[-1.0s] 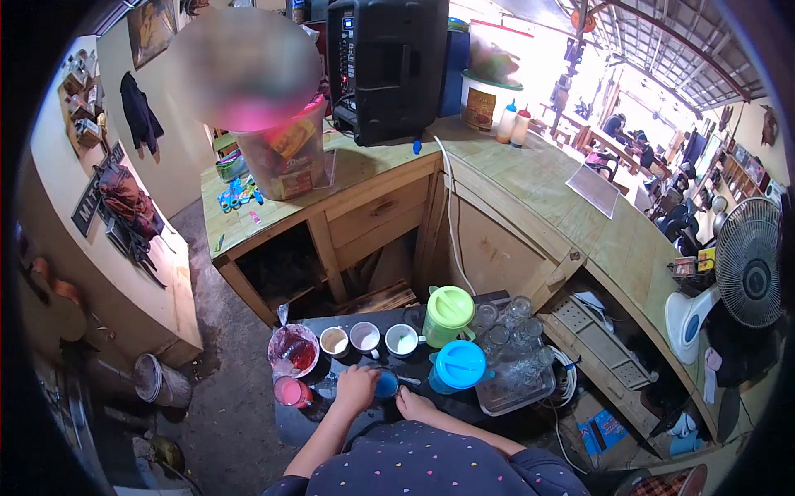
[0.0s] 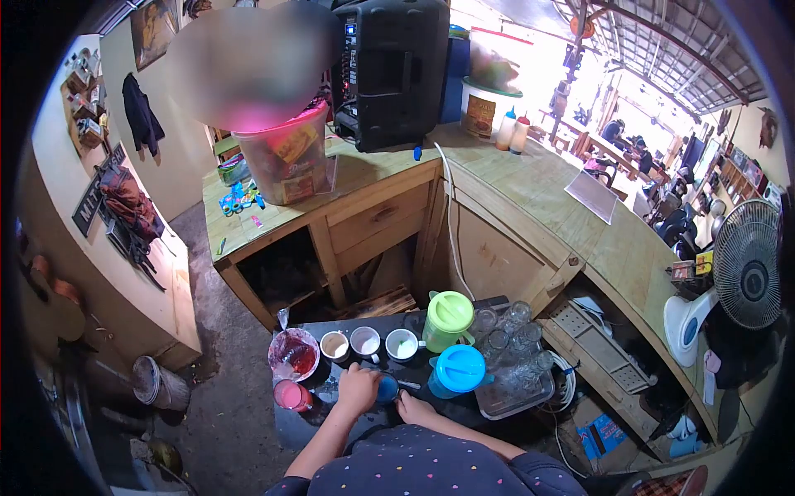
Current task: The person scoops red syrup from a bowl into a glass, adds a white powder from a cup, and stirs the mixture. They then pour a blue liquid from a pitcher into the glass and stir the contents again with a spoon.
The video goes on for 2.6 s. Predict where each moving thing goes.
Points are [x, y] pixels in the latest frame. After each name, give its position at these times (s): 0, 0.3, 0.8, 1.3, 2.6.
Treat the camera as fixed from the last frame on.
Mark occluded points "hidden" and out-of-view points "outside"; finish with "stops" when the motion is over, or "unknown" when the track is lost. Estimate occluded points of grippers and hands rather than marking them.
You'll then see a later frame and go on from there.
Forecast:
metal spoon: [371, 368] [377, 373] [375, 382] [377, 374] [382, 389]

